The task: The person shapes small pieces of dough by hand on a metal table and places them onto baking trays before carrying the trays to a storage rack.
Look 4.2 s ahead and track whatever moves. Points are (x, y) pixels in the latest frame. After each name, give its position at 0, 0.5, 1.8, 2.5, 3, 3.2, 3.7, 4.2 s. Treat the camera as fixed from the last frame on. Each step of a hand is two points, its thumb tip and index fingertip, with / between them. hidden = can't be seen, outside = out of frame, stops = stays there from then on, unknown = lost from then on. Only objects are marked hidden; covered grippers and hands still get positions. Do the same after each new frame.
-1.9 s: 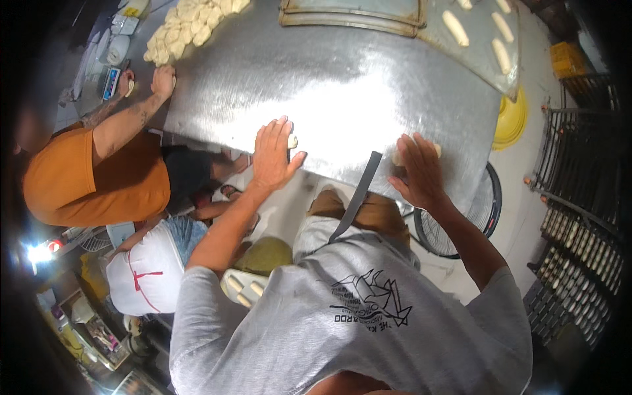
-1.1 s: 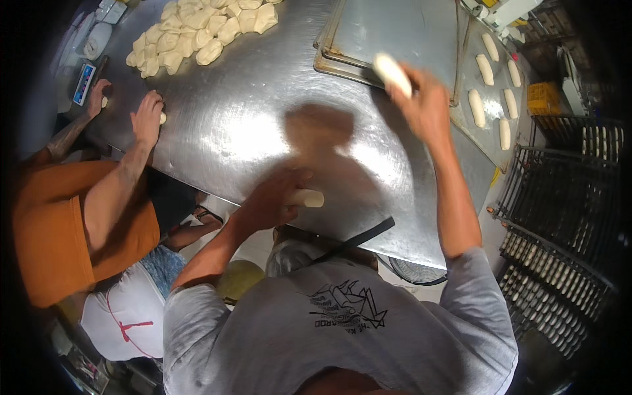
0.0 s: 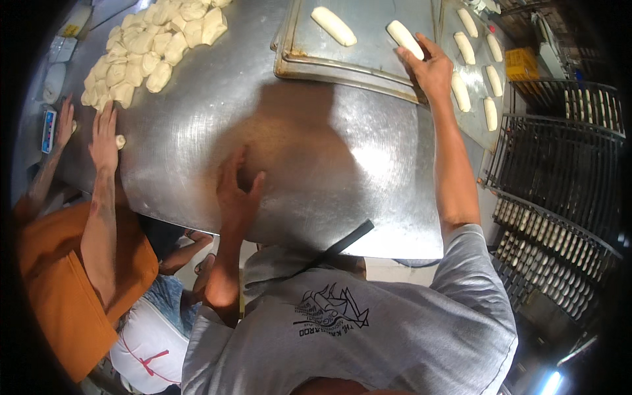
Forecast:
pale dough piece: hidden hidden hidden hidden (134, 76) (238, 116) (412, 206) (404, 216)
pale dough piece: hidden hidden (152, 48) (149, 129) (154, 128) (156, 116) (277, 199) (285, 210)
left hand: (262, 174)/(245, 144) (255, 174)/(242, 151) (160, 37)/(156, 29) (168, 132)/(147, 132) (169, 119)/(139, 122) (167, 114)/(150, 107) (299, 198)/(282, 172) (321, 214)/(288, 191)
right hand: (401, 46)/(420, 35) (376, 37)/(400, 22) (191, 56)/(178, 41) (123, 46)/(115, 36) (138, 82)/(131, 62) (239, 128)/(236, 103) (400, 210)/(415, 182) (388, 233)/(407, 200)

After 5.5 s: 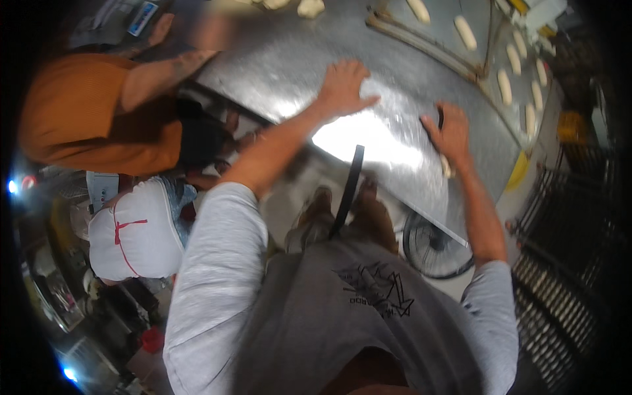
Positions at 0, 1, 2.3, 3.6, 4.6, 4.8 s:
left hand: (378, 96)/(367, 73) (363, 97)/(358, 85) unknown
right hand: (427, 118)/(440, 106) (431, 130)/(441, 131) unknown

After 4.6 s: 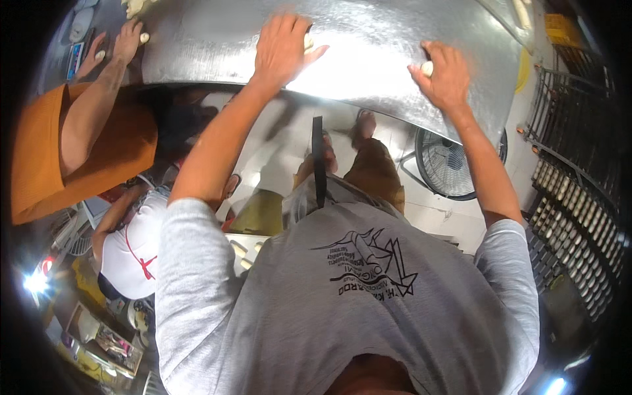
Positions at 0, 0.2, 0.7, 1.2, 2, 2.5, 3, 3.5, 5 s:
pale dough piece: (433, 68) (436, 65) (440, 65) (446, 98) (441, 82) (444, 89) (429, 21) outside outside
pale dough piece: (302, 41) (293, 47) (295, 47) (291, 81) (297, 52) (299, 62) (296, 42) (311, 71) hidden
left hand: (316, 46)/(306, 27) (317, 51)/(301, 43) (322, 57)/(301, 42) (332, 98)/(310, 61) (323, 50)/(310, 30) (338, 64)/(310, 30) (330, 39)/(303, 4) (295, 72)/(311, 35) outside
right hand: (414, 59)/(427, 46) (416, 62)/(431, 59) (414, 67)/(427, 55) (415, 110)/(437, 74) (418, 76)/(419, 55) (407, 103)/(425, 65) (400, 69)/(414, 27) (408, 0)/outside outside

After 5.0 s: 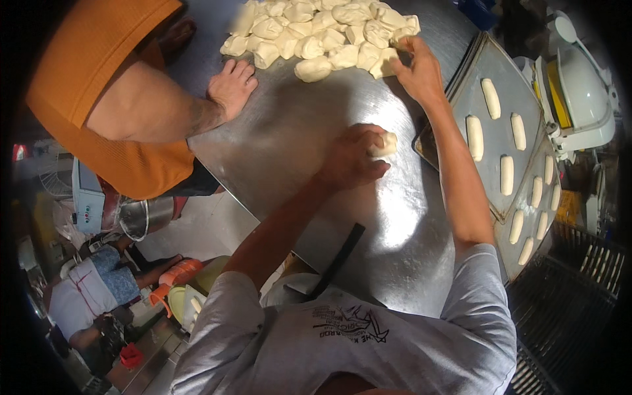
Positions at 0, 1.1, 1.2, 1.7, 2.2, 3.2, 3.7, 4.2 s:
pale dough piece: (401, 55) (420, 173) (407, 170) (434, 256) (422, 268) (435, 275) hidden hidden
pale dough piece: (383, 144) (390, 191) (385, 181) (369, 232) (365, 252) (344, 242) hidden hidden
left hand: (383, 162)/(379, 138) (389, 201)/(388, 179) (385, 185)/(382, 171) (385, 230)/(370, 199) (378, 254)/(364, 225) (390, 224)/(391, 196) (378, 234)/(383, 207) (372, 237)/(379, 207)
right hand: (394, 58)/(403, 40) (410, 181)/(418, 162) (399, 174)/(410, 156) (423, 257)/(442, 235) (407, 284)/(433, 261) (423, 236)/(444, 216) (418, 250)/(437, 228) (415, 259)/(435, 240)

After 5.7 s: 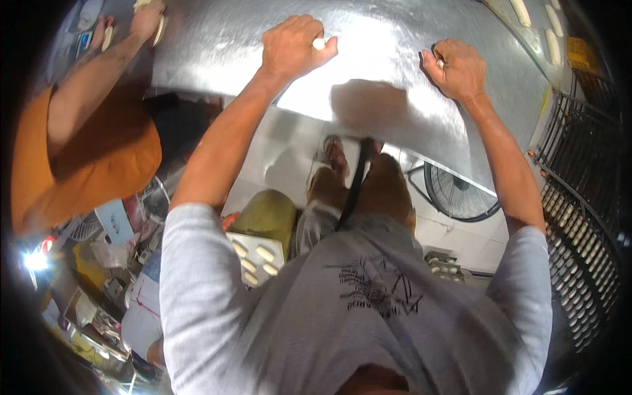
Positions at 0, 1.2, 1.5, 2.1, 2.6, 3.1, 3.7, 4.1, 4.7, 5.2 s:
pale dough piece: (442, 63) (450, 62) (452, 81) (462, 118) (469, 99) (464, 94) (452, 26) hidden hidden hidden
pale dough piece: (314, 43) (316, 40) (316, 60) (301, 100) (310, 71) (322, 73) (321, 79) (323, 81) outside hidden
left hand: (332, 40)/(316, 32) (338, 40)/(316, 32) (338, 59)/(318, 44) (343, 126)/(326, 83) (342, 100)/(318, 59) (348, 84)/(322, 44) (299, 92)/(325, 50) (300, 95)/(329, 53) outside outside
right hand: (424, 53)/(439, 55) (427, 52)/(443, 51) (426, 69)/(442, 57) (423, 139)/(450, 101) (416, 120)/(442, 88) (421, 104)/(436, 64) (456, 54)/(451, 32) unknown

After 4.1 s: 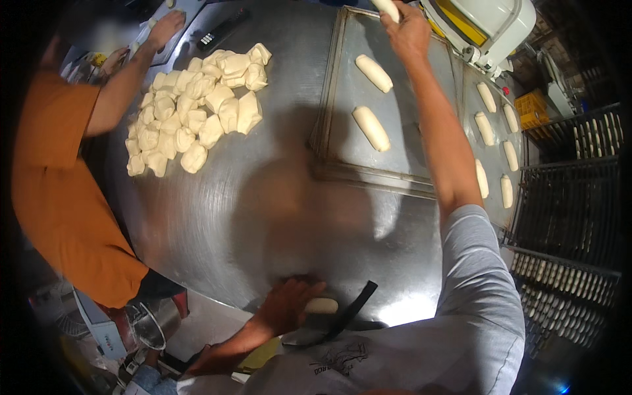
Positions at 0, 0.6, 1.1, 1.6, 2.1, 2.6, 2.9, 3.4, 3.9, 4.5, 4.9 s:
pale dough piece: (371, 128) (371, 128) (371, 128) (371, 128) (349, 164) (328, 311) (372, 350) (482, 366) (534, 323) (570, 281) (585, 235)
pale dough piece: (433, 140) (433, 140) (433, 140) (433, 140) (426, 170) (390, 310) (419, 350) (474, 384) (512, 345) (551, 300) (571, 259)
pale dough piece: (373, 73) (373, 73) (373, 73) (373, 73) (353, 99) (346, 253) (406, 296) (515, 329) (551, 323) (582, 282) (595, 234)
pale dough piece: (426, 86) (426, 86) (426, 86) (426, 86) (414, 107) (404, 253) (445, 296) (502, 347) (535, 339) (570, 294) (586, 249)
pale dough piece: (386, 9) (379, 37) (379, 37) (379, 37) (370, 62) (385, 214) (460, 258) (542, 319) (560, 334) (589, 290) (602, 240)
pale dough piece: (319, 306) (333, 226) (429, 47) (427, 49) (406, 59) (419, 180) (473, 220) (527, 312) (544, 334) (577, 286) (590, 241)
metal baking tray: (393, 97) (393, 97) (393, 97) (397, 98) (387, 129) (381, 255) (429, 295) (499, 344) (527, 327) (566, 285) (581, 242)
left hand: (302, 313)/(322, 283) (328, 243)/(323, 178) (325, 183)/(313, 155) (327, 181)/(314, 153) (295, 198)/(290, 183) (278, 281)/(279, 272) (332, 326)/(337, 316) (490, 328)/(479, 321) (483, 321)/(483, 310) (509, 302)/(507, 293) (546, 247)/(540, 239)
right hand: (374, 18)/(388, 8) (355, 250)/(342, 209) (425, 56)/(437, 47) (457, 115)/(462, 118) (439, 136)/(444, 139) (430, 276)/(423, 261) (455, 314)/(442, 300) (491, 366)/(489, 355) (519, 352)/(520, 343) (558, 313)/(561, 301) (579, 271)/(580, 258)

